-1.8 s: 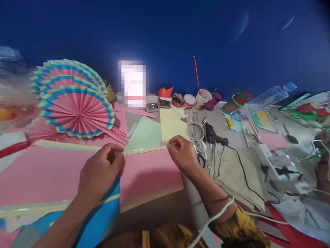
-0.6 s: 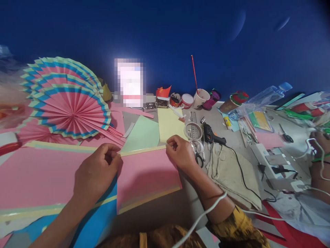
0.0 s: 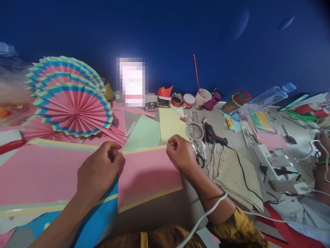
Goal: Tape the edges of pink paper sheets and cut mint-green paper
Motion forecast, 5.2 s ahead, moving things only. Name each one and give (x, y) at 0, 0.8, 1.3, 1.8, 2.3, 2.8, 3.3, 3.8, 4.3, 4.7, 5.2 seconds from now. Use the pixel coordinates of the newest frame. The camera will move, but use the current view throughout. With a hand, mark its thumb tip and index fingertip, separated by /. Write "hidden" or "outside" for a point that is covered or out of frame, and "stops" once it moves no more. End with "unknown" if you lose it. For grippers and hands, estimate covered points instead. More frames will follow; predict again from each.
small pink paper sheet with yellow edging: (148, 176) (148, 176) (148, 176) (148, 176) (147, 175) (144, 183) (142, 198) (152, 206) (151, 206) (149, 212) (156, 189)
narrow yellow paper strip: (145, 149) (145, 149) (143, 149) (147, 149) (143, 149) (139, 152) (155, 160) (160, 160) (159, 162) (160, 168) (152, 156)
left hand: (119, 153)/(118, 150) (120, 154)/(119, 150) (110, 155)/(114, 147) (120, 153)/(118, 158) (115, 155)/(113, 157) (101, 151)/(110, 150) (155, 164)/(149, 159) (160, 166)/(155, 171) (160, 170)/(154, 175) (158, 172)/(152, 176) (130, 170)/(127, 170)
right hand: (171, 147)/(169, 146) (171, 148)/(170, 145) (171, 146)/(171, 143) (178, 138)/(177, 136) (166, 147)/(167, 148) (164, 152)/(172, 156) (160, 164)/(167, 165) (163, 161)/(165, 167) (160, 162)/(164, 166) (164, 167)/(168, 168) (174, 150)/(176, 153)

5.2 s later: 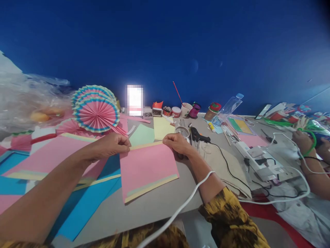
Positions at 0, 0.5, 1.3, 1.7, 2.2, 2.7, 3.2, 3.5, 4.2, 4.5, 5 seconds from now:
small pink paper sheet with yellow edging: (148, 169) (146, 166) (140, 170) (141, 171) stops
white tape roll: (182, 132) (182, 132) (182, 132) (182, 132) (182, 132) (182, 132) (179, 126) (156, 134) (139, 143) (143, 140) (148, 142)
left hand: (129, 151)/(126, 153) (126, 148)/(123, 145) (135, 147)/(134, 148) unknown
right hand: (164, 142)/(166, 146) (163, 144)/(161, 147) (160, 144)/(161, 147) (184, 125)/(181, 128) (185, 139)/(184, 139) (193, 184)/(197, 192) (178, 131)/(178, 133) (160, 140)/(161, 144) (135, 158)/(138, 160) (139, 154)/(143, 157) (140, 153)/(145, 159)

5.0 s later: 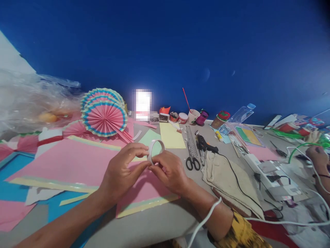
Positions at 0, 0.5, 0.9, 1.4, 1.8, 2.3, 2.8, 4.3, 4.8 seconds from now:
white tape roll: (156, 152) (155, 152) (155, 152) (162, 148) (166, 146) (175, 146) (175, 147) (174, 143) (177, 143)
strip of white tape: hidden hidden hidden (150, 155) (146, 148) (146, 152) (148, 157) (147, 154) (150, 152)
left hand: (147, 159)/(147, 159) (147, 156)/(145, 162) (147, 155)/(142, 163) (148, 156)/(147, 151) (137, 144)/(135, 147) (123, 155)/(120, 157) (124, 158)/(121, 161) unknown
right hand: (148, 164)/(152, 170) (148, 167)/(152, 170) (147, 166)/(151, 169) (154, 156)/(159, 160) (159, 150)/(163, 155) (173, 149)/(174, 152) (174, 155)/(175, 156) (179, 149)/(176, 151) (178, 146)/(177, 148)

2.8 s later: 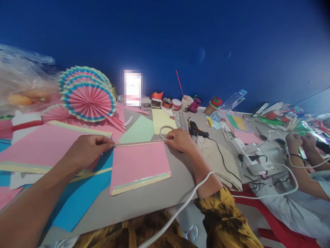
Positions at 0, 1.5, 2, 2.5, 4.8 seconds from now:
white tape roll: (167, 133) (166, 129) (169, 128) (175, 122) (175, 123)
right hand: (166, 140)/(167, 141) (171, 134)/(167, 136) (170, 132)/(168, 134) (179, 125)/(175, 119) (166, 144)/(165, 138)

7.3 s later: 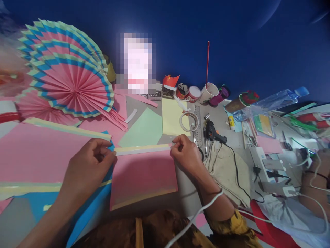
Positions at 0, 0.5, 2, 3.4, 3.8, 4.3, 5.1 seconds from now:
small pink paper sheet with yellow edging: (144, 175) (144, 175) (144, 175) (145, 177) (141, 181) (144, 166) (139, 173)
strip of white tape: (144, 151) (144, 150) (143, 151) (143, 151) (146, 149) (146, 136) (144, 141)
narrow yellow paper strip: (143, 147) (143, 147) (143, 147) (143, 147) (146, 147) (146, 133) (145, 137)
left hand: (114, 153)/(109, 148) (114, 153)/(110, 147) (86, 149)/(88, 145) (121, 166)/(117, 154) (131, 153)/(130, 136) (122, 147)/(115, 141) (114, 137)/(109, 119)
right hand: (175, 149)/(174, 144) (174, 149)/(174, 144) (175, 147)/(173, 148) (169, 152)/(169, 144) (168, 152)/(173, 151) (174, 140)/(176, 142) (170, 151)/(175, 149)

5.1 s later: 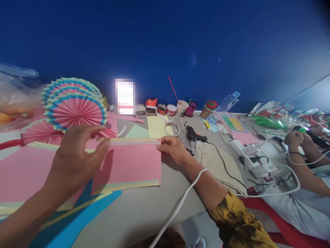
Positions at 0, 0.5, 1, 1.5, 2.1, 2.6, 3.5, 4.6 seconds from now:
small pink paper sheet with yellow edging: (130, 164) (140, 158) (134, 175) (134, 175) (135, 179) (135, 179) (135, 179) (139, 170)
strip of white tape: (134, 143) (139, 139) (122, 147) (123, 149) (127, 153) (126, 153) (127, 153) (131, 147)
narrow yellow paper strip: (134, 140) (139, 135) hidden hidden hidden hidden hidden (129, 145)
left hand: (109, 138)/(105, 129) (121, 149)/(113, 151) (121, 152)/(120, 162) (122, 153)/(123, 160) (124, 155)/(126, 161) (124, 156)/(127, 162) (123, 157)/(127, 162) (119, 152)/(117, 158)
right hand: (156, 148)/(162, 148) (163, 137)/(164, 136) (125, 146)/(130, 151) (126, 149)/(131, 155) (132, 151)/(134, 156) (129, 151)/(134, 158) (133, 155)/(130, 159) (140, 135)/(144, 139)

